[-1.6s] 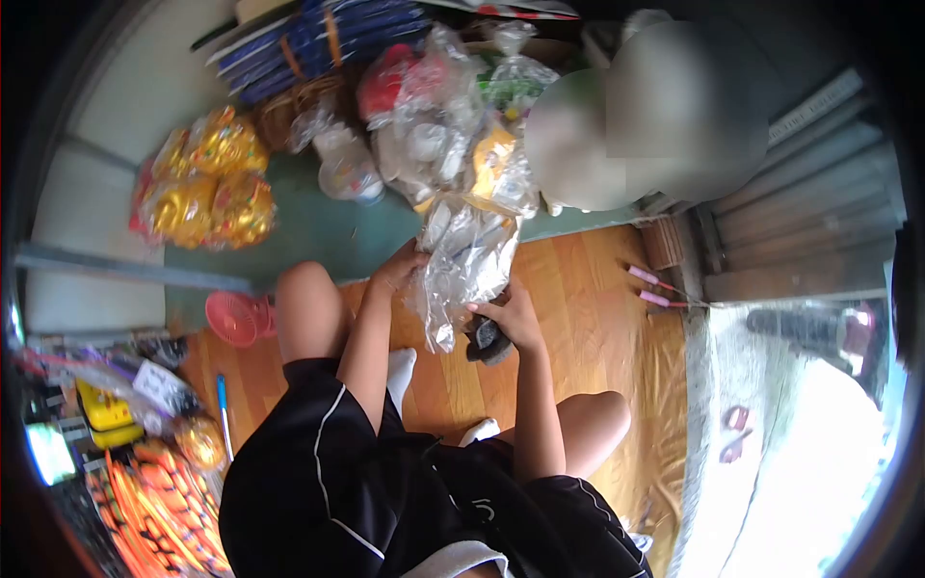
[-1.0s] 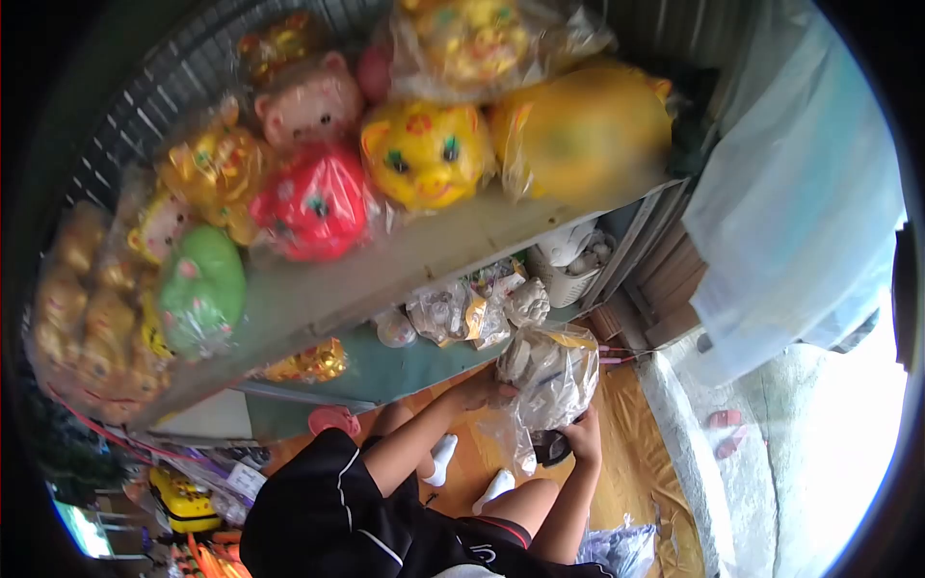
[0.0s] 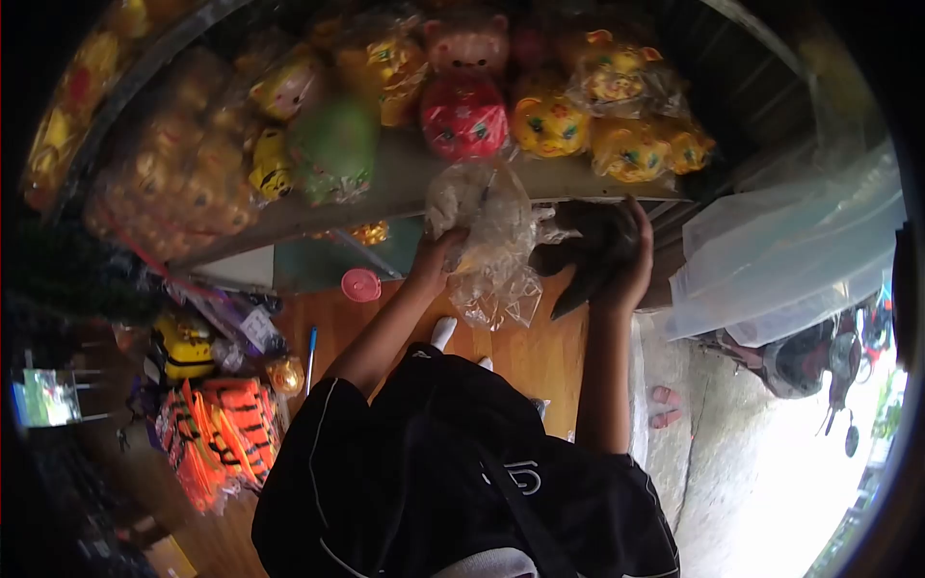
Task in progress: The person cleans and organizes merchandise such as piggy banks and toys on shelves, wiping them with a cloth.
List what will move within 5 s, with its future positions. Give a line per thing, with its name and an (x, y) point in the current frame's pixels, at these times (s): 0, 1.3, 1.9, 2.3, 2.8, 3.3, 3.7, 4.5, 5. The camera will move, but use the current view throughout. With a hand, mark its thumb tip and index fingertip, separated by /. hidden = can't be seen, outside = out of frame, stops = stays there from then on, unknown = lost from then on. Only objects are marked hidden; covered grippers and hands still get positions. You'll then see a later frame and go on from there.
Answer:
white figurine in clear plastic bag: (484, 228) (366, 219) (374, 218) (359, 224) (303, 217) (360, 241) (371, 263) (242, 326) (208, 366)
dark gray cloth: (585, 249) (412, 165) (394, 156) (350, 177) (393, 198) (376, 179) (362, 185) (214, 302) (192, 359)
left hand: (459, 230)/(456, 209) (338, 234)/(352, 222) (346, 242)/(364, 232) (338, 246)/(355, 234) (284, 241)/(302, 224) (328, 247)/(346, 241) (336, 266)/(353, 264) (238, 341)/(236, 330) (207, 373)/(203, 370)
right hand: (628, 228)/(613, 204) (414, 120)/(403, 119) (389, 108)/(378, 106) (330, 168)/(319, 153) (388, 161)/(377, 160) (347, 143)/(332, 155) (346, 177)/(341, 180) (203, 291)/(207, 281) (192, 366)/(194, 352)

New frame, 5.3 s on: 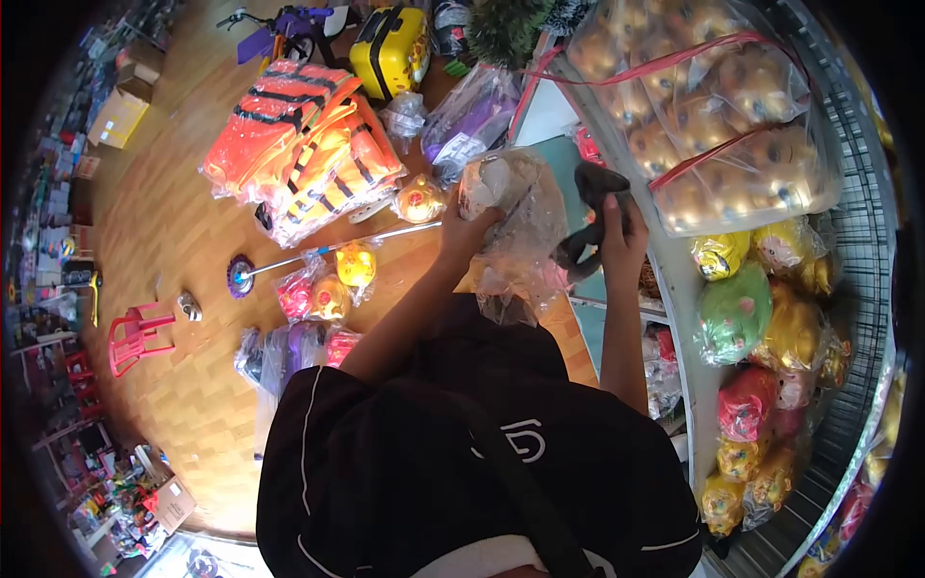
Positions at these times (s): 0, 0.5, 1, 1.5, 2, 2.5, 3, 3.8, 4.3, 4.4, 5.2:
white figurine in clear plastic bag: (513, 214) (509, 147) (465, 150) (448, 120) (443, 124) (446, 136) (456, 183) (422, 150) (428, 155) (424, 167) (374, 280)
dark gray cloth: (593, 217) (570, 181) (519, 144) (534, 133) (521, 123) (506, 112) (490, 101) (474, 133) hidden hidden hidden
left hand: (502, 216)/(480, 188) (498, 156)/(476, 140) (475, 165)/(450, 153) (412, 126)/(437, 120) (409, 143)/(409, 126) (417, 158)/(395, 116) (401, 179)/(422, 169) (378, 151)/(403, 142) (384, 162)/(388, 146) (386, 173)/(391, 158) (355, 299)/(352, 288)
right hand: (599, 199)/(596, 195) (580, 179)/(577, 168) (503, 173)/(494, 153) (559, 107)/(529, 105) (459, 190)/(456, 159) (516, 130)/(486, 136) (528, 83)/(482, 83) (507, 109)/(463, 107) (469, 111)/(439, 112) (462, 129)/(437, 130) (403, 245)/(397, 240)

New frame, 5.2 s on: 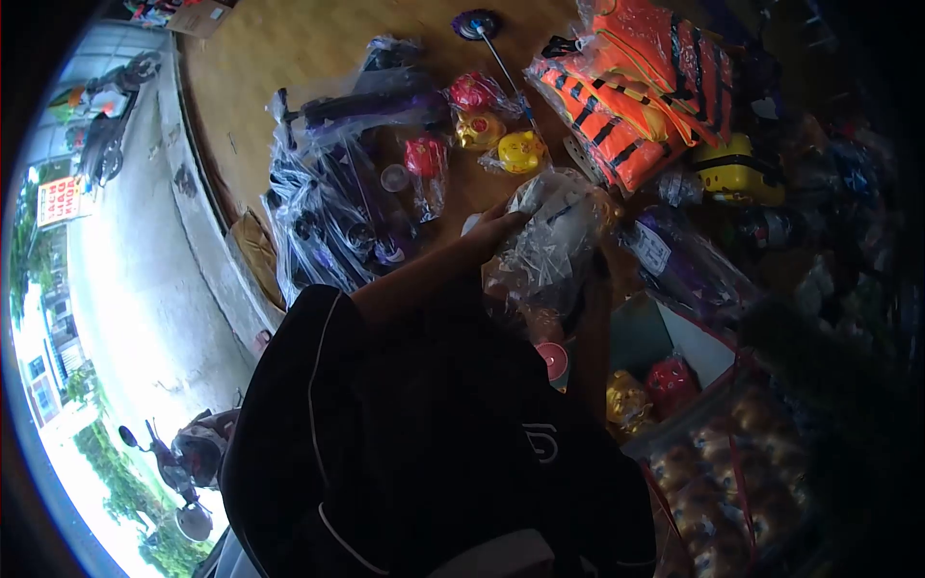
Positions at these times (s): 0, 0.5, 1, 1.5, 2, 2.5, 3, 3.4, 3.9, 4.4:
white figurine in clear plastic bag: (549, 234) (443, 187) (423, 238) (465, 199) (467, 187) (460, 192) (460, 192) hidden hidden hidden
dark gray cloth: hidden (528, 223) (516, 251) (516, 230) (511, 198) (512, 211) (598, 238) (592, 336) (412, 409) (357, 431)
left hand: (526, 217)/(531, 202) (419, 184)/(423, 175) (405, 235)/(400, 230) (453, 202)/(453, 198) (454, 189)/(454, 189) (471, 240)/(469, 237) (440, 216)/(444, 204) (500, 189)/(509, 180) (435, 455)/(435, 463) (234, 527)/(233, 524)
right hand: (588, 259)/(588, 246) (543, 195)/(536, 192) (531, 221)/(523, 223) (531, 215)/(524, 214) (521, 181)/(517, 184) (536, 193)/(528, 191) (626, 221)/(623, 206) (620, 345)/(620, 336) (413, 436)/(422, 428) (349, 454)/(360, 451)

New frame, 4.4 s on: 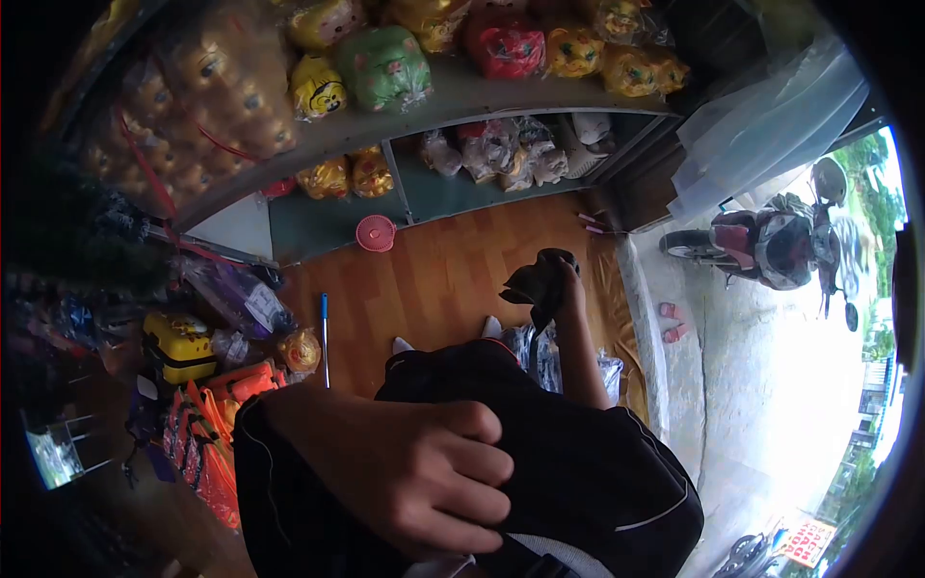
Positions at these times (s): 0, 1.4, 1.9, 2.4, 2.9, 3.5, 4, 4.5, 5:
dark gray cloth: (539, 286) (594, 281) (534, 274) (518, 282) (517, 280) (512, 285) (538, 271) (576, 191) hidden
bagged white figurine with orange label: (499, 156) (499, 156) (499, 156) (499, 156) (499, 156) (504, 157) (522, 181) (618, 194) (615, 167)
left hand: (468, 546)/(493, 534) (640, 204)/(643, 208) (493, 194)/(486, 181) (515, 141)/(529, 127) (497, 161)/(496, 130) (491, 145)/(492, 136) (513, 164)/(513, 159) (616, 184)/(629, 174) (629, 140)/(628, 101)
right hand: (562, 261)/(550, 256) (617, 258)/(607, 253) (558, 258)/(550, 255) (539, 269)/(533, 264) (537, 265)/(530, 260) (535, 270)/(527, 265) (566, 254)/(554, 247) (621, 206)/(590, 202) (627, 145)/(590, 140)

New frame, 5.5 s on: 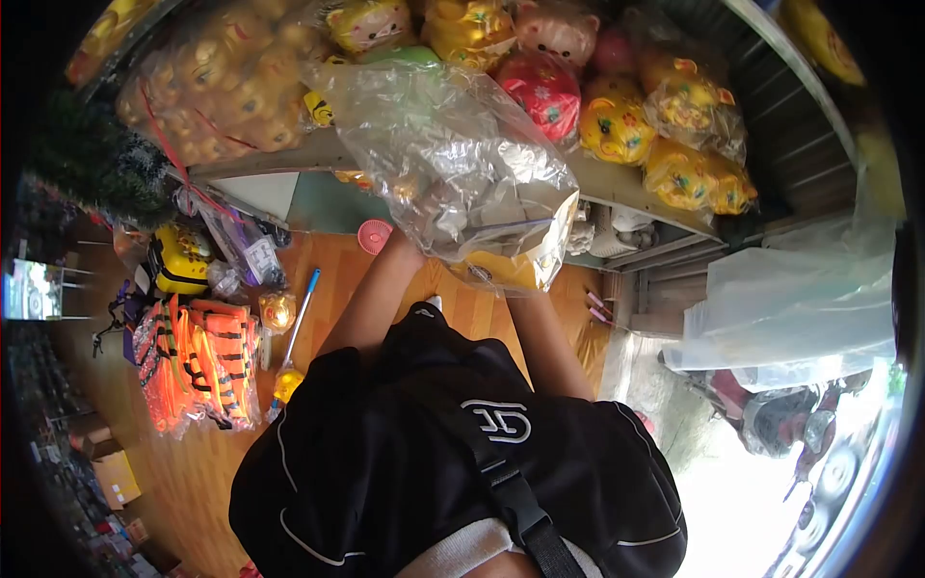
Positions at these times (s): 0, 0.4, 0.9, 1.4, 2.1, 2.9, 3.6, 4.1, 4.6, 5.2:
dark gray cloth: hidden hidden hidden (393, 182) (475, 113) (428, 103) hidden hidden hidden hidden
bagged white figurine with orange label: (484, 195) (446, 120) (458, 99) (460, 117) (376, 91) (352, 109) (400, 82) (404, 89) (397, 124) (400, 99)
left hand: (465, 148)/(444, 118) (388, 89)/(394, 83) (418, 47)/(385, 3) (464, 38)/(471, 15) (297, 5)/outside (285, 36)/(297, 33) (407, 25)/outside (423, 7)/outside (428, 71)/outside (353, 40)/(360, 37)

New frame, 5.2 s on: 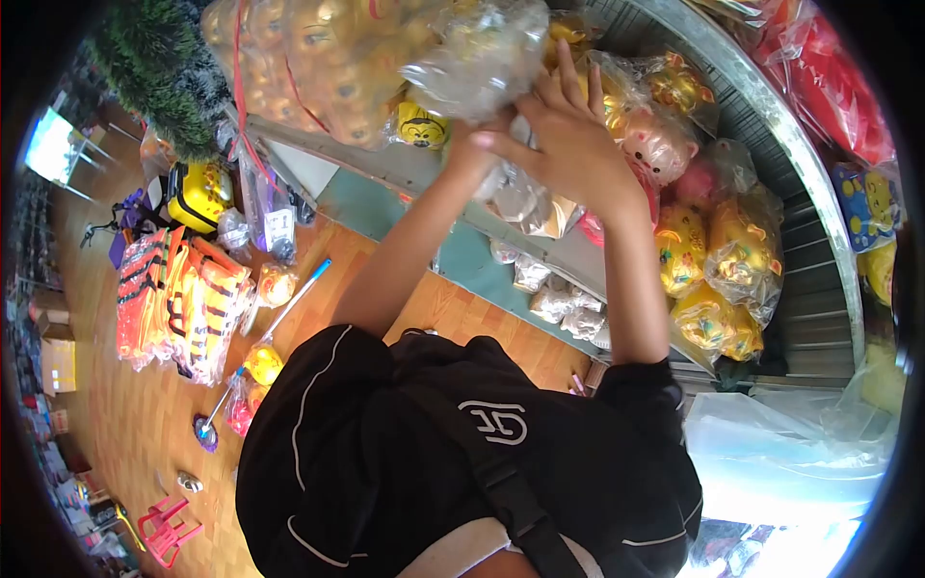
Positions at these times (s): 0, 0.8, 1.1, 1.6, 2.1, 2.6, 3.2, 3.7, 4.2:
dark gray cloth: hidden (512, 132) (449, 113) (395, 131) (440, 212) (356, 230) (225, 251) (176, 271) (197, 257)
bagged white figurine with orange label: (520, 181) (424, 161) (430, 187) (375, 185) (341, 213) (303, 292) (209, 298) (194, 282) (186, 289)
left hand: (508, 99)/(507, 91) (347, 127)/(371, 124) (375, 163)/(394, 155) (336, 168)/(360, 148) (270, 205)/(286, 223) (252, 261)/(267, 274) (190, 267)/(201, 257) (169, 260)/(180, 253) (164, 271)/(170, 272)
right hand: (509, 127)/(530, 104) (542, 175)/(550, 148) (477, 142)/(474, 124) (378, 188)/(382, 151) (458, 214)/(457, 188) (365, 213)/(359, 202) (227, 257)/(225, 244) (179, 293)/(172, 272) (195, 265)/(197, 249)

